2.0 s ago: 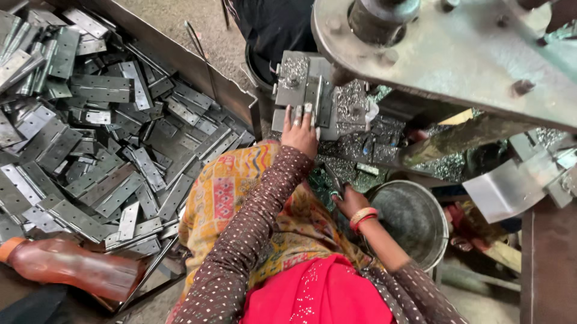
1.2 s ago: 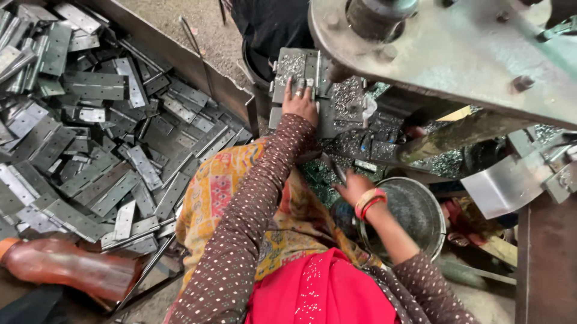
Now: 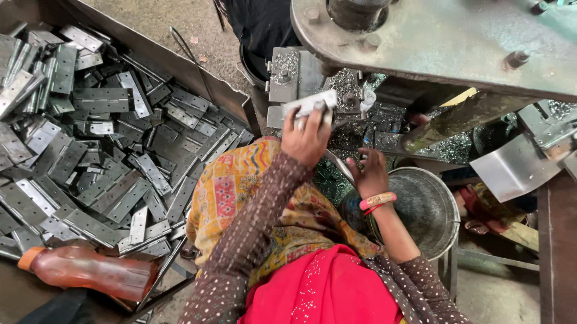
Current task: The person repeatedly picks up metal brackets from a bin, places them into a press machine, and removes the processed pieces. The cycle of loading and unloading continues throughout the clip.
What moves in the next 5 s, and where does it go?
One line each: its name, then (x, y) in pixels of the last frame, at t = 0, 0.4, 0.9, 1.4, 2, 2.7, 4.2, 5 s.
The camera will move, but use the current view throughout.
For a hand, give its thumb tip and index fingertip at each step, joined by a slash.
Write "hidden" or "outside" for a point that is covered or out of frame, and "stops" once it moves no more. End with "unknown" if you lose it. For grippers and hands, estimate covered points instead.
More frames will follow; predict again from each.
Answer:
steel hinge: (310, 104) (304, 105) (311, 104) (311, 89) (314, 81) (314, 74) (316, 64) (316, 64)
steel hinge: hidden hidden hidden hidden hidden hidden (92, 217) (182, 124)
metal press lever handle: (343, 168) (341, 167) (335, 180) (338, 171) (342, 169) (337, 172) (357, 160) (349, 159)
left hand: (323, 126)/(323, 117) (302, 131)/(290, 119) (315, 133)/(307, 125) (315, 116)/(307, 109) (316, 121)/(311, 116) (318, 116)/(313, 114) (108, 217)/(98, 220) (184, 131)/(162, 112)
right hand: (348, 161)/(362, 151) (347, 162)/(358, 152) (334, 188)/(348, 186) (338, 183)/(349, 175) (339, 184)/(352, 176) (338, 183)/(347, 179) (351, 176)/(369, 168) (344, 172)/(358, 164)

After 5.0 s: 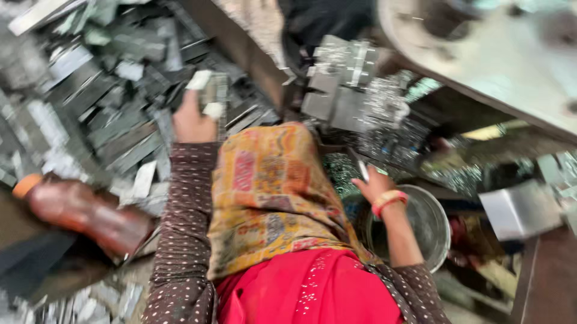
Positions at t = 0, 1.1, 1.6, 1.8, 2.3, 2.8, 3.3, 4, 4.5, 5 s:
steel hinge: (215, 97) (347, 107) (352, 92) (354, 88) (357, 80) (357, 72) (355, 76) (334, 114) (327, 104) (330, 110)
metal press lever handle: (362, 169) (345, 185) (351, 177) (351, 178) (350, 179) (357, 175) (359, 177) (363, 178) stops
left hand: (214, 105)/(198, 81) (341, 137)/(336, 126) (346, 120)/(342, 112) (346, 125)/(340, 115) (349, 120)/(344, 115) (347, 108)/(345, 103) (347, 118)/(345, 110) (358, 120)/(359, 116) (345, 138)/(332, 116) (342, 143)/(328, 122)
right hand: (354, 181)/(369, 175) (346, 194)/(356, 191) (353, 190)/(363, 187) (348, 195)/(357, 191) (351, 192)/(361, 190) (352, 191)/(366, 188) (354, 183)/(366, 180) (371, 170)/(384, 166) (368, 172)/(379, 166) (369, 173)/(378, 169)

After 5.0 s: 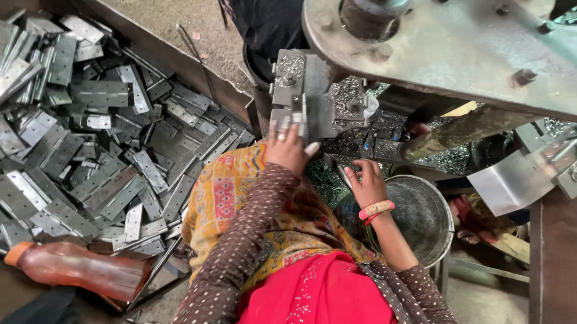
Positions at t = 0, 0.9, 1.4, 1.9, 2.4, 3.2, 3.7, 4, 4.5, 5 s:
steel hinge: (296, 115) (314, 97) (315, 95) (317, 82) (315, 71) stops
tarnished steel hinge: (103, 182) (103, 182) (103, 182) (103, 182) (103, 182) (97, 184) (116, 180) (218, 112) (324, 127) (319, 105)
metal press lever handle: (343, 175) (343, 174) (338, 175) (335, 179) (335, 179) (355, 168) (355, 169) (347, 170) (342, 173) (342, 171)
left hand: (314, 146)/(298, 127) (316, 127)/(313, 115) (313, 134)/(307, 129) (319, 128)/(313, 126) (315, 111)/(313, 111) (118, 180)/(100, 163) (136, 173)/(133, 175) (223, 134)/(223, 120) (334, 151)/(310, 140) (328, 137)/(313, 126)
right hand: (347, 170)/(356, 164) (338, 192)/(351, 180) (334, 191)/(349, 180) (335, 195)/(345, 188) (336, 192)/(345, 186) (349, 183)/(362, 171) (346, 179)/(359, 169) (340, 181)/(356, 174) (335, 186)/(352, 177) (337, 186)/(350, 176)

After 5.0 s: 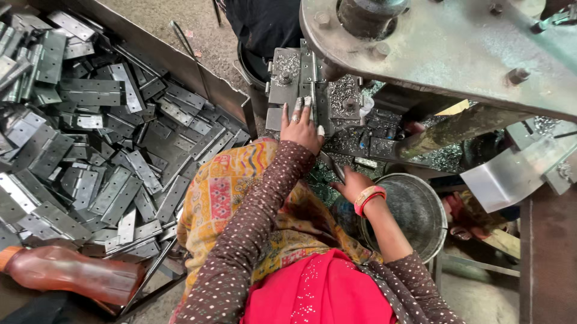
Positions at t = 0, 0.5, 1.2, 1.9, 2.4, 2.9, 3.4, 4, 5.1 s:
tarnished steel hinge: (311, 104) (309, 105) (313, 93) (314, 83) (315, 74) (319, 135) (312, 107) (315, 113) (311, 98)
metal press lever handle: (336, 170) (331, 182) (331, 181) (333, 180) (332, 182) (341, 175) (340, 174) (339, 173) (331, 181)
left hand: (322, 136)/(307, 125) (318, 137)/(309, 131) (317, 122)/(309, 116) (317, 124)/(310, 124) (313, 107)/(310, 105) (321, 148)/(318, 137) (317, 121)/(315, 116) (319, 133)/(307, 121) (312, 131)/(304, 128)
right hand: (332, 185)/(345, 175) (335, 193)/(345, 185) (333, 197)/(340, 190) (331, 195)/(343, 187) (330, 195)/(340, 189) (344, 166)/(358, 157) (347, 165)/(360, 158) (346, 168)/(356, 160) (331, 195)/(343, 185)

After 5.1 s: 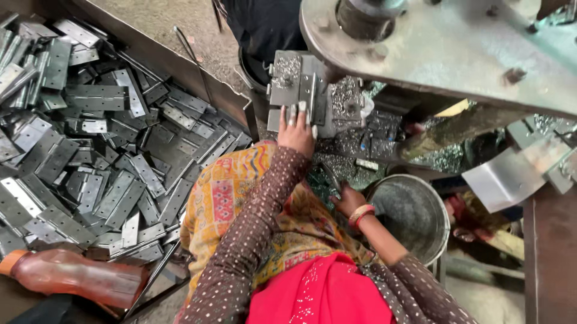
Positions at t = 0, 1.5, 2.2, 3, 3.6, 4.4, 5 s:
tarnished steel hinge: (312, 97) (314, 72) (314, 72) (314, 72) (314, 72) (314, 72) hidden
steel hinge: hidden hidden (125, 189) (292, 108) (314, 129) (314, 106) (313, 97)
metal press lever handle: (334, 180) (350, 172) (349, 168) (341, 169) (339, 171) (334, 183) (332, 184)
left hand: (314, 130)/(306, 127) (278, 107)/(275, 100) (133, 194)/(131, 189) (288, 121)/(289, 117) (324, 160)/(305, 153) (312, 138)/(308, 132) (315, 124)/(309, 119)
right hand: (334, 195)/(345, 184) (340, 182)/(355, 174) (343, 181)/(357, 174) (338, 182)/(352, 176) (334, 184)/(350, 177) (337, 194)/(345, 188) (336, 196)/(345, 185)

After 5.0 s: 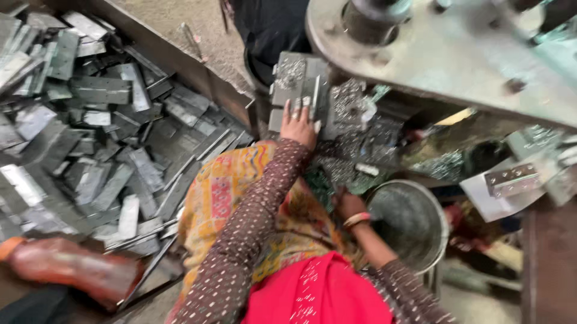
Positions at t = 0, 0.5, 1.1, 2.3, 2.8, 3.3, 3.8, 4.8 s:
steel hinge: (315, 95) (317, 82) (317, 75) (299, 108) (315, 110) (314, 108) (316, 88) (319, 77)
metal press lever handle: (330, 184) (333, 177) (331, 181) (336, 169) (336, 170) (330, 182) (333, 174) (341, 171)
left hand: (316, 123)/(310, 116) (324, 114)/(314, 111) (315, 108)/(308, 110) (318, 121)/(317, 113) (313, 141)/(307, 128) (312, 138)/(307, 132) (315, 124)/(308, 122) (313, 119)/(320, 105)
right hand: (334, 195)/(342, 185) (333, 190)/(343, 184) (333, 194)/(344, 189) (333, 182)/(346, 176) (332, 183)/(346, 177) (330, 196)/(340, 189) (331, 190)/(340, 186) (336, 189)/(350, 182)

